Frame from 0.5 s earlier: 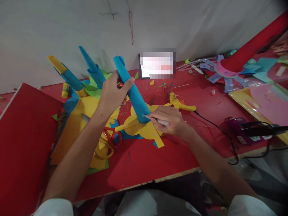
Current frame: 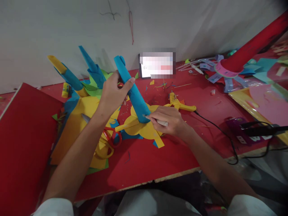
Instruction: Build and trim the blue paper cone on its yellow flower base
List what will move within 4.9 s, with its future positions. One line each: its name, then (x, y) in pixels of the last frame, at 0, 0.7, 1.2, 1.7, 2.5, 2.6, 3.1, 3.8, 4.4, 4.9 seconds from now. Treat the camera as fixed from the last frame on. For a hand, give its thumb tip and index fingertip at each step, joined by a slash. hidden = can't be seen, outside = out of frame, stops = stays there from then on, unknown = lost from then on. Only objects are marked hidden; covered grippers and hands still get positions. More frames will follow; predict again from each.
white pen: (158, 121) (158, 121) (173, 100) (179, 101) (156, 120) (154, 120) (154, 121) (152, 120) (155, 119) (157, 117)
left hand: (134, 79)/(127, 84) (134, 79)/(127, 84) (144, 87)/(135, 87) unknown
right hand: (151, 119)/(148, 122) (152, 118)/(148, 120) (168, 104)/(161, 97) (178, 97)/(166, 99) (150, 120)/(151, 122) (149, 120)/(150, 121) (148, 121)/(147, 121) (147, 120)/(144, 118) (150, 117)/(148, 119) (151, 116)/(149, 115)

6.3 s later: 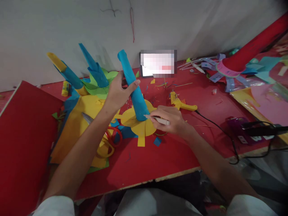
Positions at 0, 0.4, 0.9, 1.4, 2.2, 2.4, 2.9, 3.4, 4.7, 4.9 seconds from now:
white pen: (158, 119) (156, 119) (156, 120) (155, 120) (159, 118) (158, 118) (159, 118) (164, 117) (158, 112) (159, 112)
left hand: (139, 81)/(132, 79) (139, 81)/(132, 80) (138, 81)/(132, 80) (138, 81)/(132, 80) (139, 80)/(132, 79) (139, 81)/(133, 79) (139, 81)/(132, 80) (140, 81)/(133, 80) (143, 80)/(136, 85) (144, 80)/(136, 85)
right hand: (151, 117)/(151, 120) (151, 117)/(150, 121) (149, 119)/(149, 120) (149, 120)/(148, 120) (154, 116)/(153, 120) (152, 115)/(152, 120) (152, 115)/(152, 119) (157, 114)/(157, 118) (153, 112)/(149, 110) (154, 112)/(149, 109)

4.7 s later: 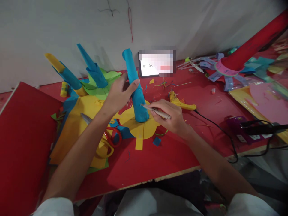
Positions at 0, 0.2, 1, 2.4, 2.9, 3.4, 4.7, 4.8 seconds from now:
blue paper cone on yellow flower base: (138, 102) (138, 102) (138, 102) (138, 102) (138, 102) (138, 102) (147, 109) (148, 109)
white pen: (157, 112) (157, 112) (157, 112) (158, 112) (158, 112) (163, 110) (166, 99) (166, 99)
left hand: (142, 80)/(134, 85) (142, 80)/(135, 85) (141, 80)/(135, 85) (142, 80)/(134, 86) (142, 80)/(134, 86) (140, 79)/(135, 85) (153, 90)/(149, 80) (154, 91)/(149, 81)
right hand: (152, 112)/(148, 110) (152, 112)/(148, 109) (151, 113)/(147, 109) (152, 112)/(148, 109) (152, 112)/(148, 110) (158, 108)/(154, 105) (152, 109)/(159, 98) (152, 108)/(158, 98)

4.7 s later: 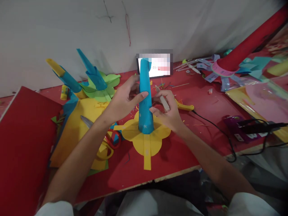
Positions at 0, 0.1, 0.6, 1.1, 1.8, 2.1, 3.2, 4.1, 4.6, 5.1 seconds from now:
blue paper cone on yellow flower base: (145, 110) (146, 110) (150, 111) (153, 112) stops
white pen: (163, 101) (163, 100) (182, 100) (175, 108) (176, 107) (177, 108) (178, 108) (179, 109) stops
left hand: (150, 93)/(147, 82) (151, 93)/(146, 83) (155, 97)/(150, 84) (160, 102)/(154, 93) stops
right hand: (150, 111)/(157, 100) (150, 109)/(156, 100) (176, 100)/(170, 93) (167, 107)/(165, 101) (168, 107)/(164, 100) (169, 106)/(166, 100) (171, 106)/(168, 101) stops

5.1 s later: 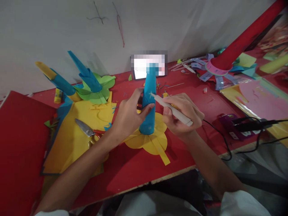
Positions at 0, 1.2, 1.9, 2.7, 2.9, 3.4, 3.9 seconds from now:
blue paper cone on yellow flower base: (148, 115) (144, 109) (143, 115) (126, 105) (120, 108) (120, 109) (122, 112)
white pen: (172, 110) (179, 92) (183, 100) (184, 28) (164, 34) (159, 53) (137, 77)
left hand: (153, 105)/(149, 96) (150, 100)/(147, 92) (151, 101)/(145, 96) (127, 79)/(116, 80) (132, 87)/(117, 82) (129, 82)/(123, 82) (132, 87)/(125, 85)
right hand: (164, 108)/(160, 103) (172, 95)/(168, 85) (176, 99)/(174, 92) (157, 23)/(149, 31) (142, 31)/(140, 46) (132, 57)/(133, 59) (125, 77)/(121, 74)

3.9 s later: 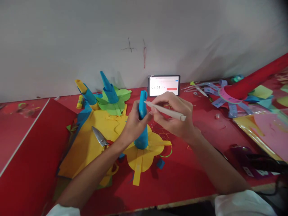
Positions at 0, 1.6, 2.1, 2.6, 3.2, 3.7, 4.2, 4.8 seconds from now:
white pen: (165, 111) (167, 104) (167, 103) (165, 105) (166, 106) stops
right hand: (154, 108)/(152, 107) (155, 104)/(155, 102) (157, 102)/(156, 101) (155, 104)/(153, 103) (155, 104)/(154, 103) (157, 103)/(157, 102) stops

